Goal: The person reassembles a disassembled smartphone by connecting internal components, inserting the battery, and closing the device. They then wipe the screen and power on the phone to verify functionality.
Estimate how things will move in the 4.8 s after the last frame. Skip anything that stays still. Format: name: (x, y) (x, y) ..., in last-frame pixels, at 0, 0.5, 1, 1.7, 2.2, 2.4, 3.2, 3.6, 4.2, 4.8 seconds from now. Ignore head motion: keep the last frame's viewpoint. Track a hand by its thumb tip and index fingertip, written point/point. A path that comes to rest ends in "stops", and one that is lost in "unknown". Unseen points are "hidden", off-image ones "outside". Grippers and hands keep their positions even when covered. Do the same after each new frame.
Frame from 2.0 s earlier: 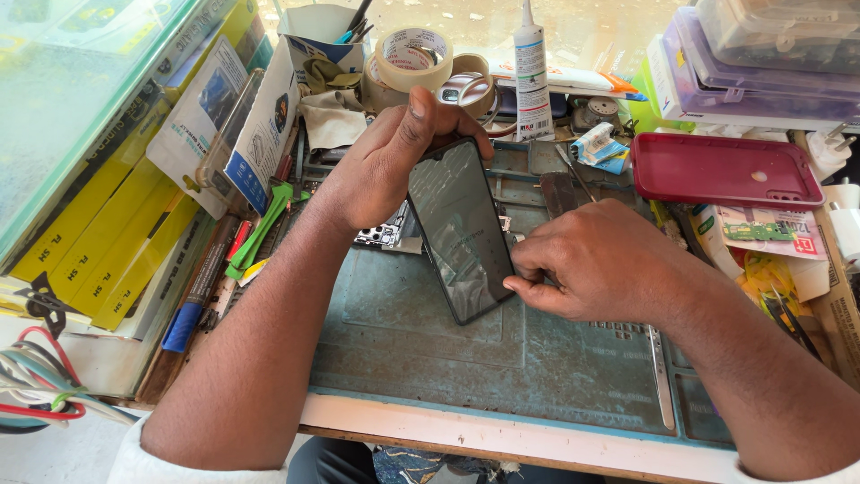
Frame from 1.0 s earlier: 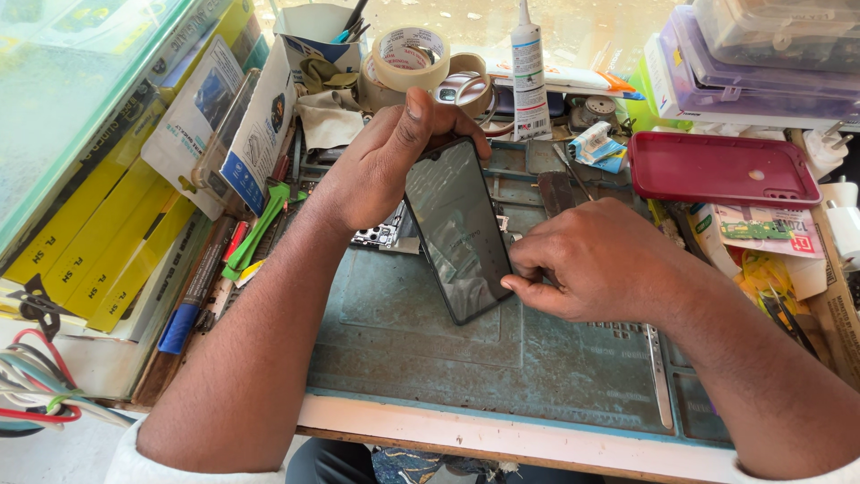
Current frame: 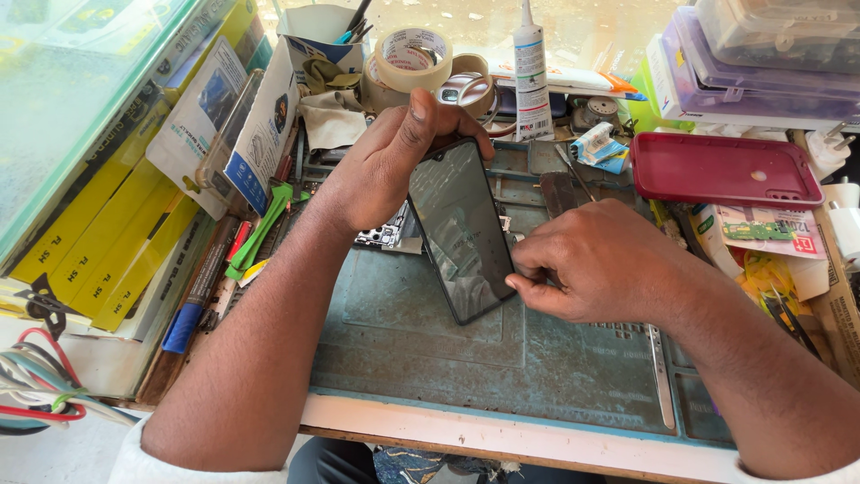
right hand: (518, 288)/(544, 281) (512, 291)/(543, 281) (510, 289)/(549, 281) (507, 291)/(545, 282) (507, 292)/(545, 282) (505, 292)/(546, 281) (500, 309)/(534, 290) (497, 280)/(533, 270) (496, 283)/(500, 263) (497, 296)/(483, 276)

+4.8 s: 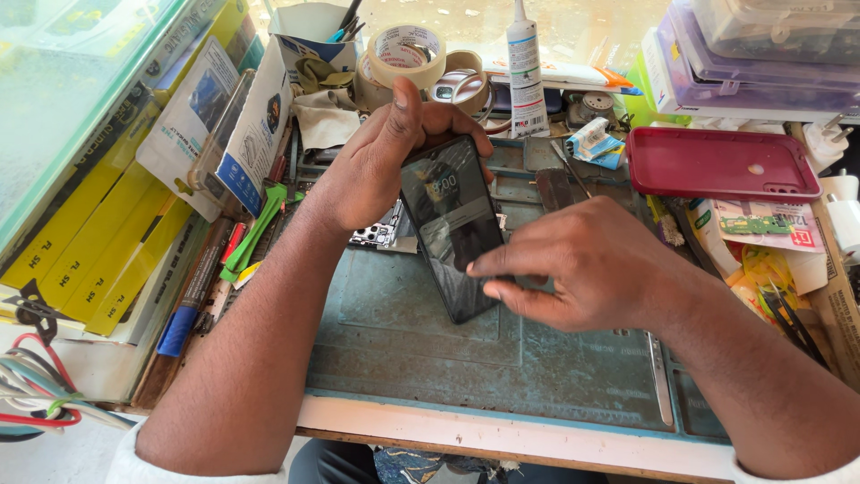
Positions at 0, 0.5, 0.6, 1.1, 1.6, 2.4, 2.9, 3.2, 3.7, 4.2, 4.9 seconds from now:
right hand: (493, 295)/(479, 275) (494, 253)/(471, 196) (494, 253)/(470, 200) (513, 275)/(481, 267) (507, 306)/(498, 298) (513, 315)/(502, 304) (515, 307)/(494, 293) (504, 299)/(466, 276) (502, 291)/(475, 279) (495, 295)/(485, 278) (497, 270)/(499, 260)

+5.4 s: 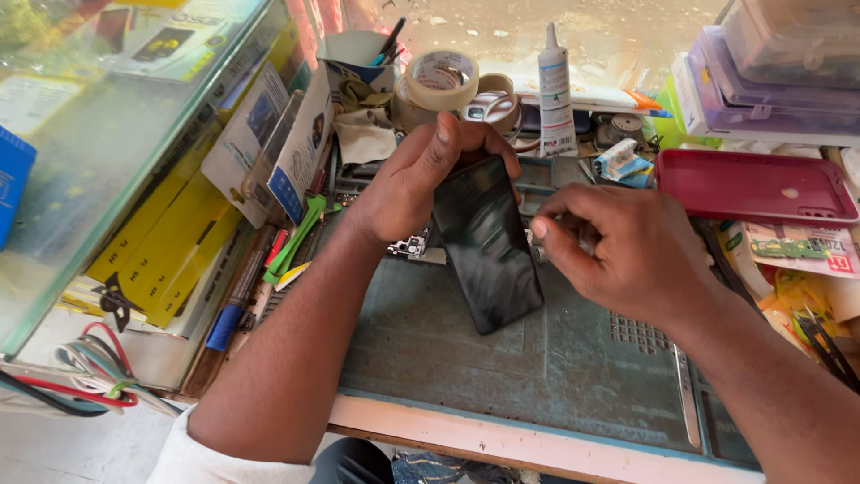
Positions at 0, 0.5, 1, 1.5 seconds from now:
black smartphone: (488, 245) (500, 261) (526, 321) (504, 341)
left hand: (436, 119)/(509, 168) (433, 98)/(527, 181) (482, 170)/(465, 164) outside
right hand: (538, 231)/(549, 227) (530, 261)/(521, 260) (532, 308)/(534, 303) (508, 322)/(502, 294)

